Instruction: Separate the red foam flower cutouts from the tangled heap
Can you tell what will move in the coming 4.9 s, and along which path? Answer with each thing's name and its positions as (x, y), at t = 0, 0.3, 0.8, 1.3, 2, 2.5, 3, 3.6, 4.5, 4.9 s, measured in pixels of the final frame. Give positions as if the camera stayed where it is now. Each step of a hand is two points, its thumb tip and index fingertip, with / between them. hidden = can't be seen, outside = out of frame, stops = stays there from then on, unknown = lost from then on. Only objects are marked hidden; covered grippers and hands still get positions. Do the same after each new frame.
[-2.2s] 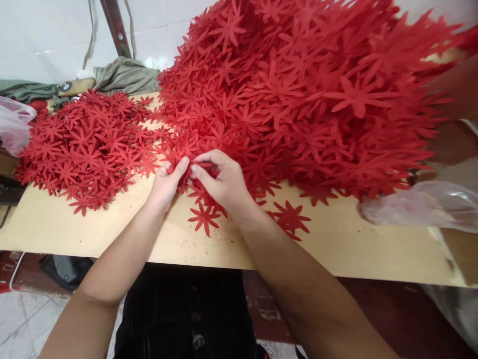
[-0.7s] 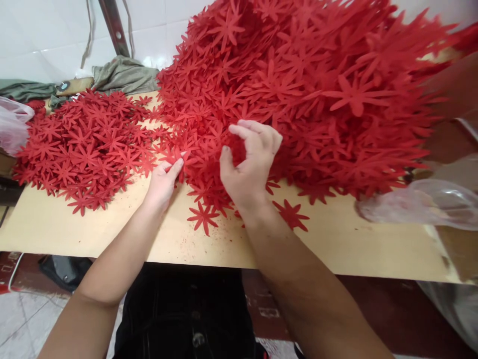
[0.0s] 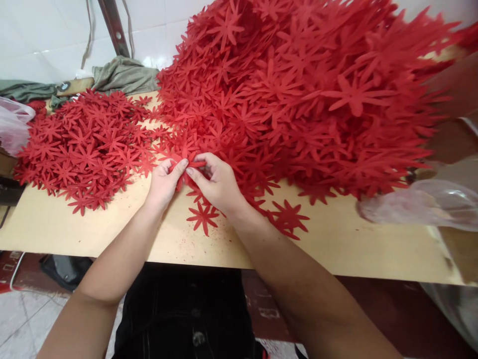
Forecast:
stack of red foam flower cutouts: (186, 163) (192, 164) (189, 165) (190, 167) (199, 158) (184, 164) (192, 156) (184, 160) (177, 155) (182, 160)
red foam flower cutout: hidden (202, 152) (219, 140) (217, 143) hidden hidden hidden hidden hidden hidden
left hand: (191, 158)/(184, 171) (201, 167)/(195, 168) (198, 163)/(190, 167) (199, 169)/(189, 169) (193, 166)/(193, 149) (178, 153)/(177, 160) (183, 156)/(187, 158) (180, 154)/(179, 156) (184, 159)/(177, 159) (192, 165)/(180, 152)
right hand: (186, 169)/(189, 165) (202, 155)/(203, 157) (219, 143)/(216, 157) (216, 145)/(215, 154) (198, 156)/(206, 161) (187, 166)/(193, 172) (198, 153)/(215, 166) (190, 165)/(197, 165) (211, 147)/(212, 151) (189, 167)/(193, 147)

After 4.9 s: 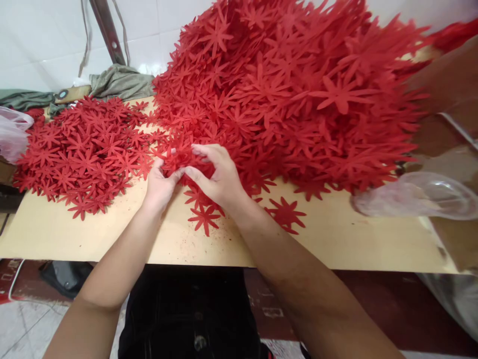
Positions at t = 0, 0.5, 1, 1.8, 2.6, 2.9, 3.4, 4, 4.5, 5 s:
stack of red foam flower cutouts: (179, 163) (187, 164) (179, 158) (186, 160) (182, 162) (183, 165) (184, 162) (186, 164) stops
left hand: (190, 167)/(177, 154) (197, 170)/(186, 164) (190, 164)/(183, 162) (194, 164)/(188, 166) (193, 165)/(181, 167) (195, 165)/(187, 170) (191, 164)/(186, 165) (191, 162)/(183, 164) (199, 166)/(187, 163) (195, 164)/(186, 169)
right hand: (186, 168)/(189, 149) (199, 153)/(201, 158) (190, 165)/(190, 154) (211, 146)/(215, 150) (241, 134)/(243, 124) (188, 164)/(188, 155) (186, 166)/(190, 163) (185, 167)/(193, 169) (195, 158)/(199, 164) (193, 161)/(199, 158)

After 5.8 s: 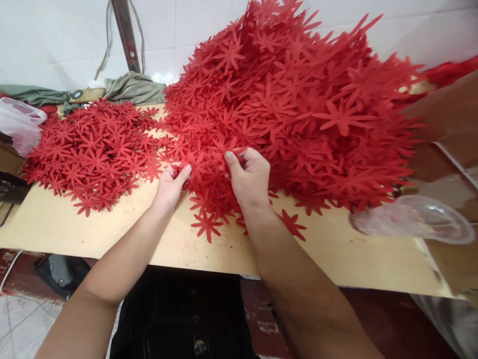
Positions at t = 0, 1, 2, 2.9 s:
left hand: (194, 164)/(187, 171) (197, 166)/(187, 171) (179, 156)/(182, 159) (174, 166)/(180, 159)
right hand: (225, 149)/(230, 159) (254, 141)/(249, 150) (227, 155)/(235, 137) (239, 196)/(250, 169)

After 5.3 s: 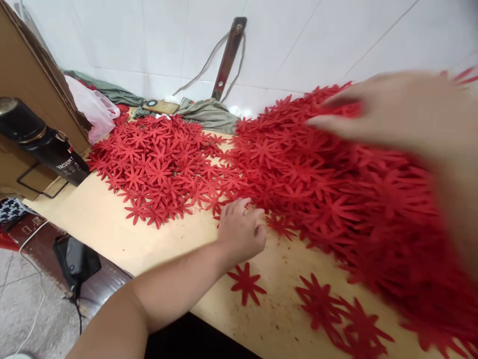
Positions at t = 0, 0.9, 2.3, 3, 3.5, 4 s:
small stack of red foam flower cutouts: hidden hidden hidden hidden (271, 185) (284, 189)
left hand: (262, 227)/(264, 212) (262, 225)/(271, 220) (284, 153)/(309, 164) (284, 147)/(301, 168) (257, 158)/(286, 165) (271, 159)/(304, 167)

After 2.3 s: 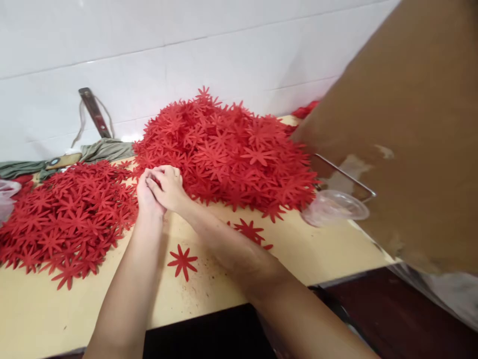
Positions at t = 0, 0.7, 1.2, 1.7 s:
right hand: (147, 180)/(149, 172) (326, 190)/(331, 196) unknown

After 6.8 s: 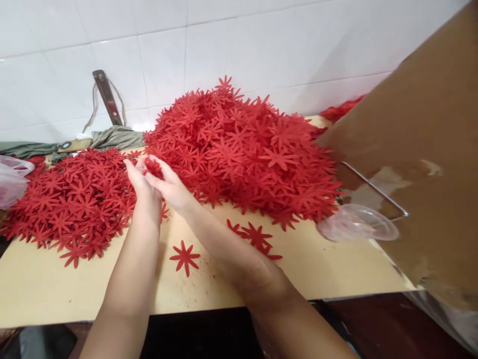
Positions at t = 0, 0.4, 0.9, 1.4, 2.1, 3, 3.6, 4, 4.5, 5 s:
small stack of red foam flower cutouts: (153, 168) (169, 163) (183, 154) (182, 152) (168, 153) (175, 151) (180, 154) (182, 156) (181, 155) (185, 153)
left hand: (125, 159)/(145, 153) (151, 152)/(164, 151) (179, 153)/(176, 154) (184, 153)/(182, 150) (171, 154)/(166, 149) (193, 150)/(181, 150) (188, 151)/(176, 151) (187, 150)/(179, 161) (188, 153)/(182, 163) (191, 149)/(187, 166)
right hand: (143, 173)/(143, 160) (165, 161)/(168, 157) (173, 157)/(178, 153) (179, 147)/(182, 162) (189, 147)/(196, 148) (175, 149)/(182, 148) (211, 122)/(209, 131) (227, 127)/(229, 127) (187, 154)/(187, 150) (186, 156)/(187, 155)

